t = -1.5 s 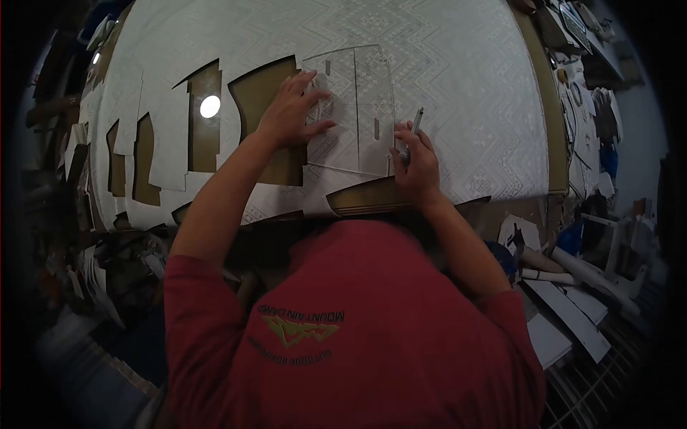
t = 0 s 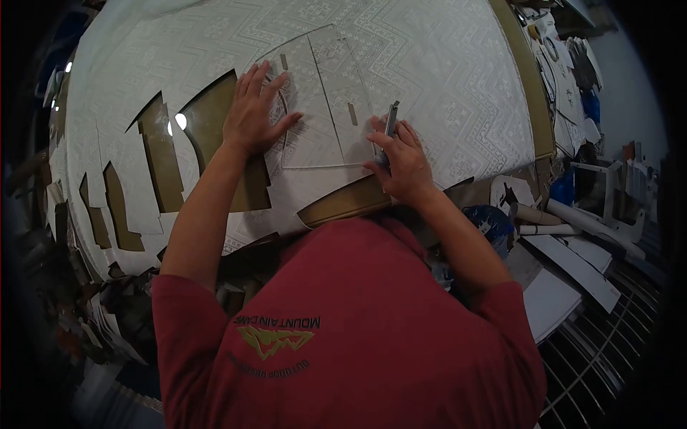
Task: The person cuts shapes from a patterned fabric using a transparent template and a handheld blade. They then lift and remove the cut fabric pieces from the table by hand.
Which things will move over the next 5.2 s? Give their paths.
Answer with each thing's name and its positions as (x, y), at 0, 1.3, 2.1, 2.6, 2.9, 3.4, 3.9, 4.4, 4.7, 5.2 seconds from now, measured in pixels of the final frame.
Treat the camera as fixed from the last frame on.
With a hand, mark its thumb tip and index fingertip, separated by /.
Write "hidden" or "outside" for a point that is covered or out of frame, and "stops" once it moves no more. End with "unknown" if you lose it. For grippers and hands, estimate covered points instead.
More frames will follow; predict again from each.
transparent plastic template: (322, 99) (324, 97) (320, 91) (321, 88) stops
right hand: (368, 165)/(372, 137) (373, 153)/(377, 128) (370, 153)/(375, 130) (370, 153)/(372, 130) (369, 155)/(370, 131) (366, 148)/(370, 122) (366, 148)/(371, 123) unknown

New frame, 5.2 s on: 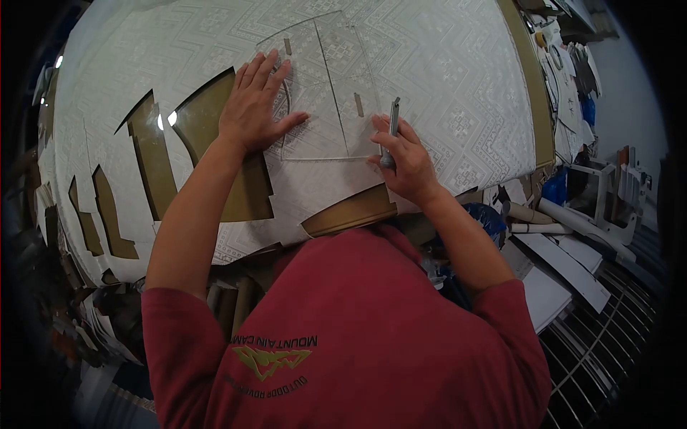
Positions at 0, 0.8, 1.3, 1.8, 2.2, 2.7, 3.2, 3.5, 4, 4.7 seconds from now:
transparent plastic template: (327, 89) (329, 90) (328, 90) (323, 90) (326, 91) (327, 95) (329, 100) (330, 103) (335, 104) (335, 105)
gray-handled cutting blade: (392, 129) (392, 129) (392, 130) (391, 129) (400, 140) (414, 160) (403, 156) (342, 164) (382, 184) (402, 177)
left hand: (302, 112)/(287, 61) (303, 112)/(287, 62) (302, 110)/(300, 69) (330, 141)/(324, 66) (326, 139)/(334, 58) unknown
right hand: (374, 159)/(376, 139) (374, 157)/(377, 138) (375, 158)/(377, 139) (372, 159)/(375, 142) (383, 168)/(385, 157) (410, 165)/(408, 156) (400, 161)/(397, 153) (338, 168)/(336, 162) (373, 184)/(376, 175) (390, 172)/(399, 169)

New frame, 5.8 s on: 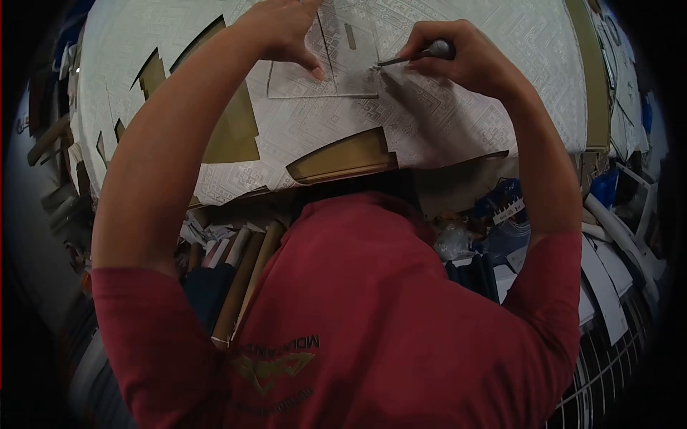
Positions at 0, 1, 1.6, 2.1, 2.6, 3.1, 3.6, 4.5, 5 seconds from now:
gray-handled cutting blade: (416, 56) (408, 71) outside outside outside outside outside outside outside
right hand: (410, 64)/(405, 56) (394, 65)/(404, 66) outside outside outside outside outside outside outside

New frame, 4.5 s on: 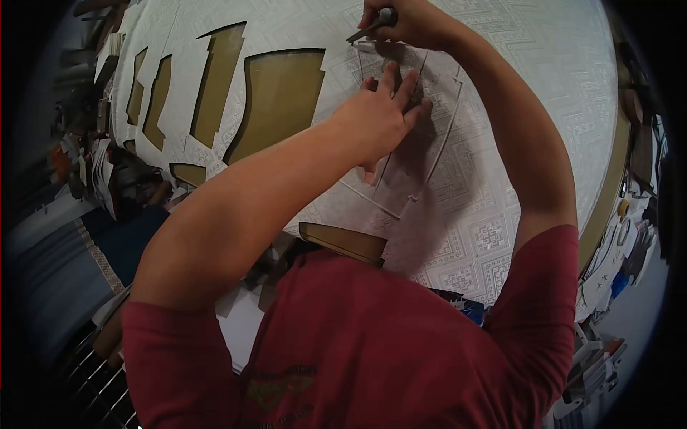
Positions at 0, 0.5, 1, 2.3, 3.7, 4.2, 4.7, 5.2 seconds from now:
transparent plastic template: (399, 123) (393, 132) (375, 158) (400, 160) (395, 139) (398, 129) (427, 139) (465, 148)
gray-handled cutting blade: (371, 27) (536, 132) (316, 197) (328, 158) (292, 216) (402, 237) (470, 209) (487, 225)
cut piece of white patterned fabric: hidden hidden hidden hidden (410, 131) (410, 131) (410, 131) (375, 131)
left hand: (366, 168)/(420, 99) (366, 170)/(423, 108) (336, 180)/(391, 138) (348, 134)/(386, 102) (381, 93)/(392, 65) (349, 188)/(357, 144) (380, 192)/(384, 151) (398, 138)/(360, 107)
right hand: outside (534, 128)/(541, 118) (312, 193)/(322, 191) (326, 149)/(334, 154) (288, 213)/(285, 208) (373, 231)/(382, 226) (433, 223)/(447, 211) (458, 226)/(475, 216)

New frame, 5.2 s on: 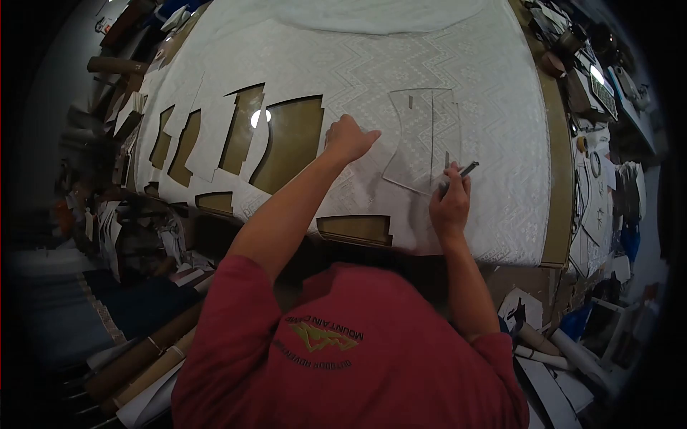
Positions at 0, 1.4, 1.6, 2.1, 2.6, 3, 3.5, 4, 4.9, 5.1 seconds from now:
transparent plastic template: (427, 139) (440, 145) (439, 144) (425, 142) (441, 158) (454, 168) stops
gray-handled cutting blade: (459, 176) (454, 176) (457, 177) (457, 178) (489, 214) (494, 216) stops
cut piece of white patterned fabric: (363, 145) (178, 124) (185, 113) stops
left hand: (378, 134)/(350, 125) (190, 116)/(178, 114) (220, 119)/(211, 108) (346, 185)/(347, 161) (422, 182)/(428, 156) (440, 184)/(450, 156) (441, 187)/(443, 156) (440, 184)/(445, 151) stops
right hand: (439, 188)/(447, 170) (438, 176)/(449, 167) (438, 177)/(449, 168) (435, 179)/(452, 166) (472, 229)/(479, 214) (469, 231)/(483, 215) (467, 228)/(481, 214) (470, 234)/(484, 218) stops

